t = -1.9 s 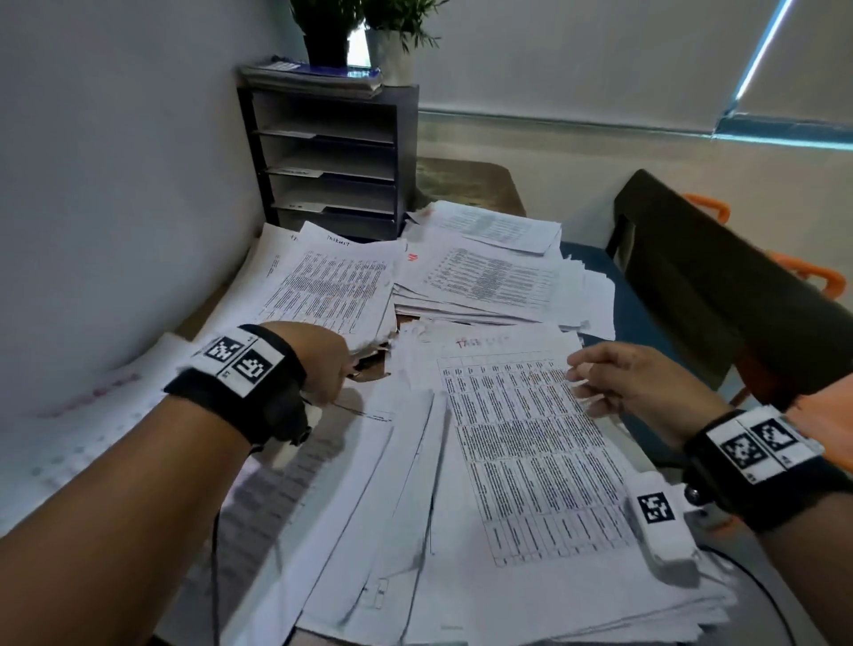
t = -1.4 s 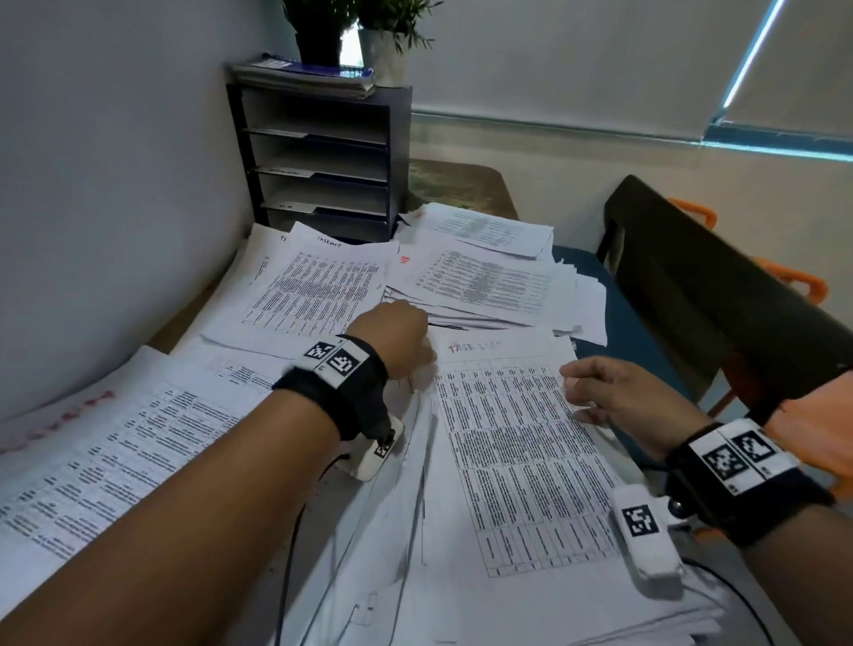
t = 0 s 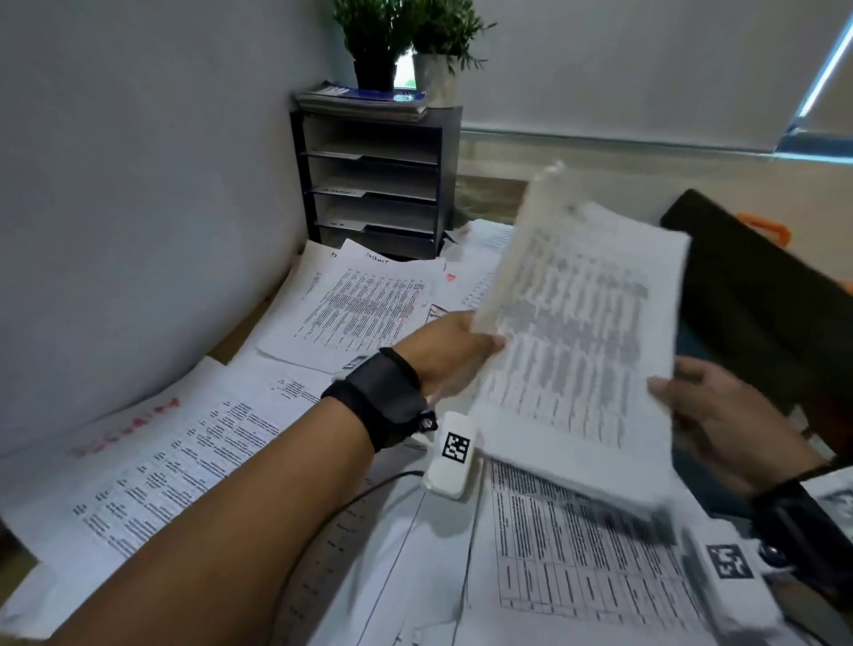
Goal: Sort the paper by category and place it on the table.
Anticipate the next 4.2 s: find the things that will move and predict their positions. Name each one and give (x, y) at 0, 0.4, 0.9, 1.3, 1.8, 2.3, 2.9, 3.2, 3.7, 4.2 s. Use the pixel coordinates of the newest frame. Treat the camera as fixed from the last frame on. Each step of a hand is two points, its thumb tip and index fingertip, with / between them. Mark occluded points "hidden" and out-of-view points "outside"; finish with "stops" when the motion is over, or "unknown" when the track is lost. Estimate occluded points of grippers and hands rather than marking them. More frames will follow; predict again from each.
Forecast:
printed sheets with faint TASK LIST heading: (576, 333) (525, 298) (374, 311) (361, 310) stops
printed sheet with bold red SECURITY heading: (580, 533) (580, 533) (580, 533) (592, 493) (581, 488) (596, 396) (594, 331) (570, 282) (419, 384) (365, 434)
left hand: (500, 340)/(503, 345) (428, 334)/(441, 322) (326, 304)/(307, 274) (497, 389)/(470, 385) (484, 367)/(467, 365) (521, 370)/(503, 389) (511, 372)/(513, 365) (490, 345)/(500, 338) (377, 314)/(378, 215) (360, 369)/(367, 368)
right hand: (648, 387)/(633, 374) (596, 411)/(583, 400) (603, 421)/(618, 392) (601, 424)/(614, 407) (622, 412)/(606, 401) (664, 366)/(655, 348) (650, 378)/(641, 347) (640, 376)/(637, 356) (500, 387)/(488, 376) (439, 391)/(430, 389)

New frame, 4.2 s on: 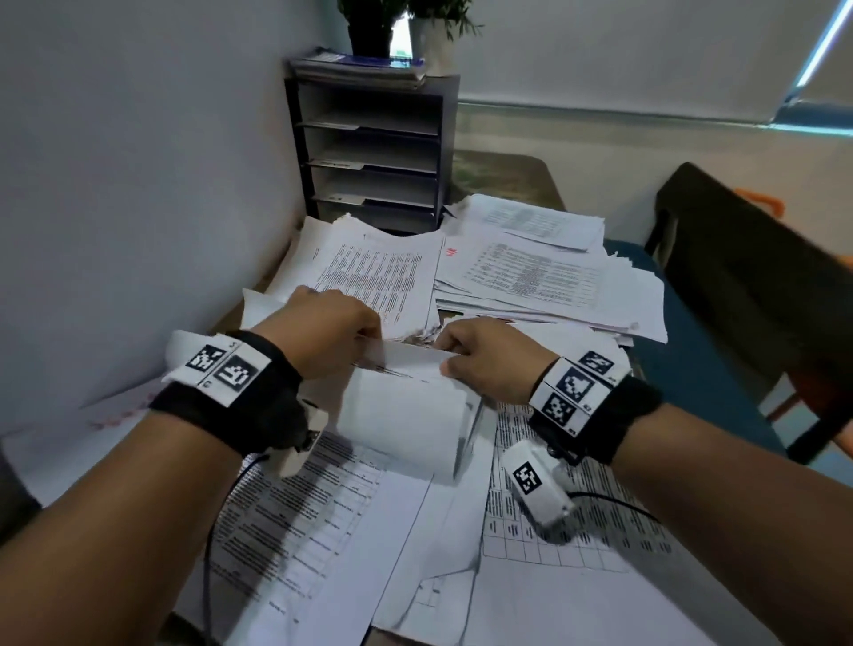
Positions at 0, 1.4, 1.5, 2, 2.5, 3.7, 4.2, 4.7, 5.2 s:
printed sheet with bold red SECURITY heading: (380, 400) (207, 440) stops
printed sheet with red HR heading: (560, 513) (560, 513) (560, 513) (572, 443) (573, 358) (543, 263) (529, 270) stops
printed sheets with black ADMIN heading: hidden hidden hidden hidden hidden (561, 425) (560, 380) (561, 298) (503, 192)
left hand: (369, 340)/(376, 339) (492, 368)/(470, 338) (490, 366)/(467, 326) (468, 298)/(484, 302) (472, 240)/(445, 225) (474, 344)/(474, 317) (480, 263)/(476, 269) (490, 321)/(485, 331) (480, 251)/(486, 259)
right hand: (449, 360)/(439, 358) (606, 380)/(605, 361) (604, 378)/(605, 360) (605, 378)/(617, 359) (635, 358)/(617, 333) (651, 279)/(660, 270) (601, 280)/(617, 267) (628, 261)/(628, 253) (569, 286)/(564, 274)

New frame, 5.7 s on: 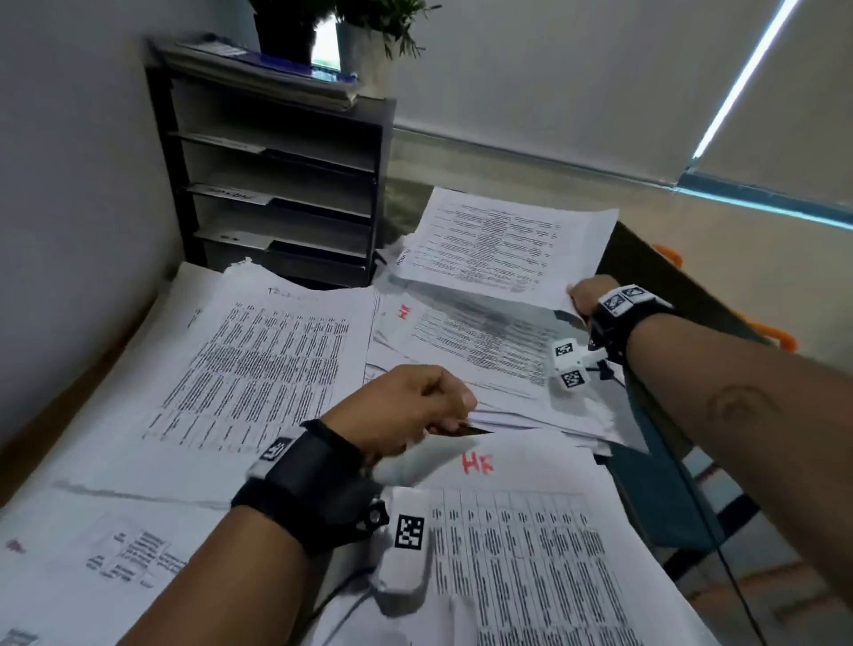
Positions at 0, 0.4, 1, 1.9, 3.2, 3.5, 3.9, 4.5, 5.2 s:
printed sheets with black ADMIN heading: (500, 249) (462, 273) (643, 393) stops
printed sheet with red HR heading: (526, 566) (526, 566) (526, 566) (481, 471) (562, 355) (601, 473) stops
left hand: (473, 397)/(469, 403) (465, 420)/(461, 415) (440, 482)/(445, 437) (342, 369)/(344, 378) (423, 500)/(410, 487) (409, 529)/(398, 468) (406, 509)/(397, 472) (454, 453)/(435, 439) (451, 483)/(464, 478)
right hand: (574, 290)/(572, 288) (533, 288)/(538, 271) (501, 462)/(482, 440) (543, 418)/(585, 352) (601, 331)/(606, 330) (548, 334)/(568, 317) (507, 434)/(474, 429) (501, 425)/(504, 432) (529, 401)/(522, 392)

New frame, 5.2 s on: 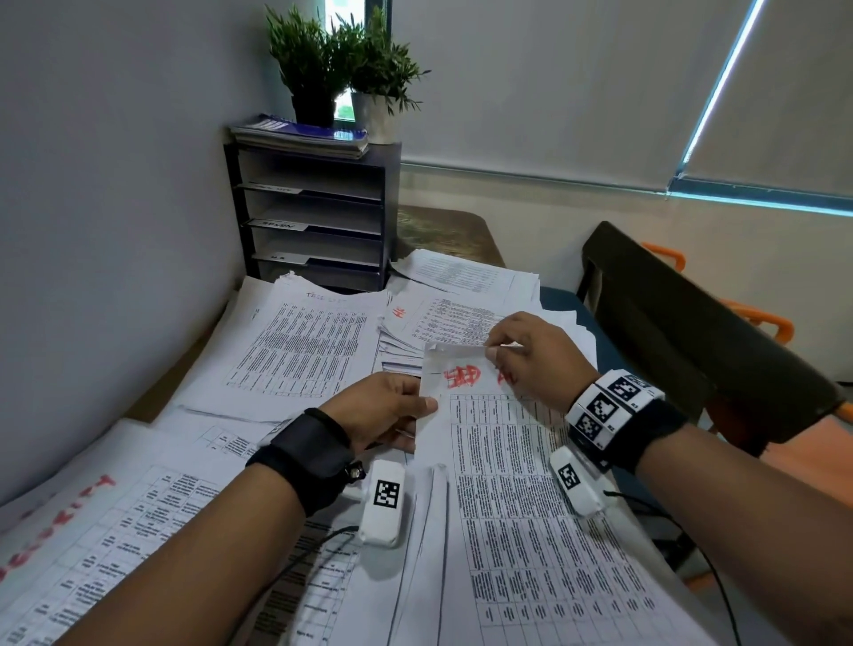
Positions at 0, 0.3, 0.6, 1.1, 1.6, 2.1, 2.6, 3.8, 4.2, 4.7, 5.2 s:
printed sheet with red ADMIN heading and scribble: (522, 493) (517, 478) (525, 452) (540, 447) (550, 446) (509, 422) (485, 403) (467, 259) (463, 274) stops
printed sheet with red TASKLIST heading: hidden hidden (498, 301) (431, 416) (486, 537) (486, 537) (486, 537) (486, 537) (486, 537) (495, 421) (493, 399)
left hand: (436, 406)/(447, 405) (433, 392)/(443, 390) (423, 370)/(428, 374) (419, 370)/(425, 375) (451, 388)/(436, 346) (416, 365)/(422, 379) (395, 358)/(402, 365) (417, 323)/(418, 324) (420, 328)/(424, 329) (433, 318)/(434, 323) (426, 335)/(432, 337)
right hand: (490, 348)/(486, 344) (537, 314)/(557, 281) (547, 347)/(537, 338) (573, 342)/(560, 351) (571, 333)/(561, 345) (547, 353)/(558, 362) (541, 373)/(554, 375) (528, 298)/(534, 292) (475, 324)/(470, 328) (474, 370)/(471, 377) (527, 339)/(544, 291)

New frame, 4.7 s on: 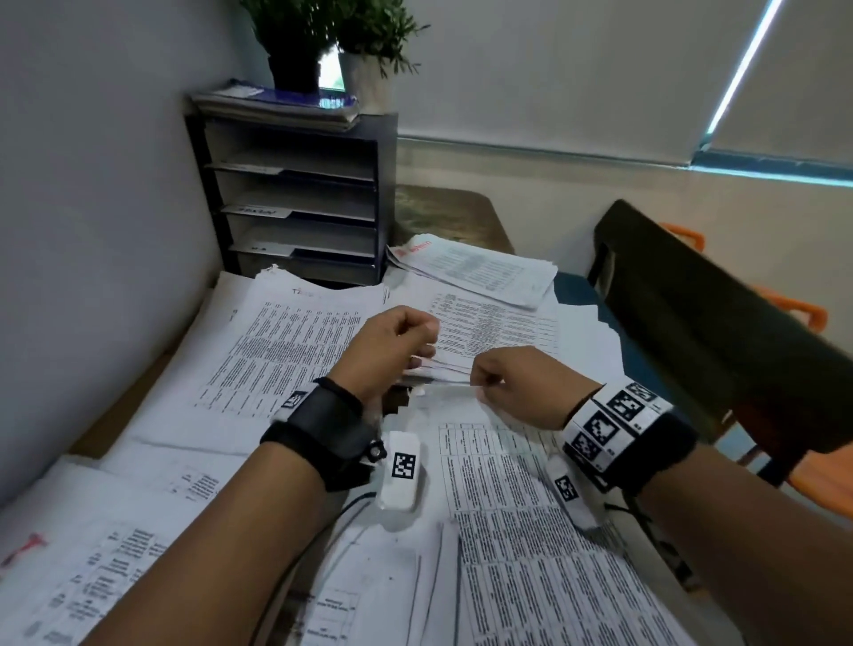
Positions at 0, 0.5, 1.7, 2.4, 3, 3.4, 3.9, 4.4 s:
printed sheet with red TASKLIST heading: (533, 526) (534, 489) (297, 370) (257, 361) stops
printed sheet with red HR heading: hidden hidden (532, 576) (536, 574) (529, 537) (502, 440) (498, 317) (492, 341)
left hand: (436, 324)/(437, 329) (428, 347)/(435, 349) (278, 346)/(278, 314) (449, 438)/(448, 415) (444, 391)/(447, 364) (379, 325)/(385, 339) (408, 386)/(387, 350) (416, 485)/(404, 413)
right hand: (485, 385)/(481, 393) (549, 350)/(569, 291) (524, 425)/(506, 418) (529, 410)/(537, 409) (551, 399)/(555, 362) (555, 410)/(548, 381) (590, 309)/(583, 316) (562, 265)/(593, 237)

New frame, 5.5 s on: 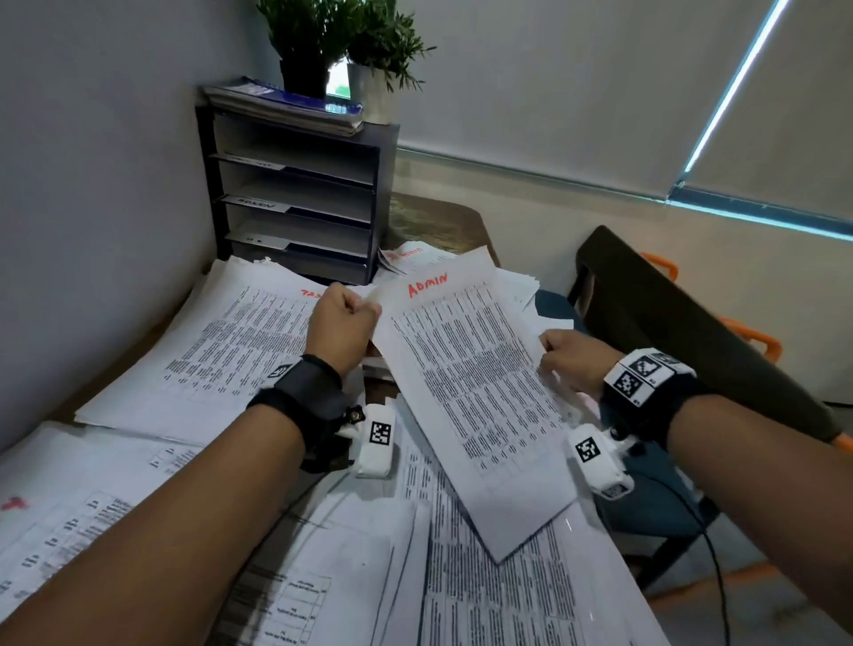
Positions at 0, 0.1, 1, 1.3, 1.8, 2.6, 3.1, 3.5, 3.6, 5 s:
printed sheet with red ADMIN heading: (473, 380) (487, 351) (450, 271) (464, 275) stops
printed sheet with red HR heading: (493, 579) (493, 579) (493, 579) (493, 579) (493, 579) (494, 579) (493, 525) (484, 424) (494, 397) (470, 335)
left hand: (380, 304)/(365, 309) (389, 294)/(380, 300) (405, 318)/(400, 332) (410, 330)/(409, 337) (435, 394)/(428, 399) (412, 426)/(411, 415) (390, 358)/(388, 373) (414, 387)/(410, 392) (430, 414)/(435, 422) (413, 435)/(402, 410)
right hand: (549, 369)/(546, 364) (559, 327)/(554, 329) (468, 243)/(472, 235) (437, 325)/(433, 326) (495, 438)/(488, 425) (507, 413)/(495, 407) (550, 407)/(584, 370) (551, 413)/(536, 399) (564, 392)/(549, 380) (505, 376)/(491, 360)

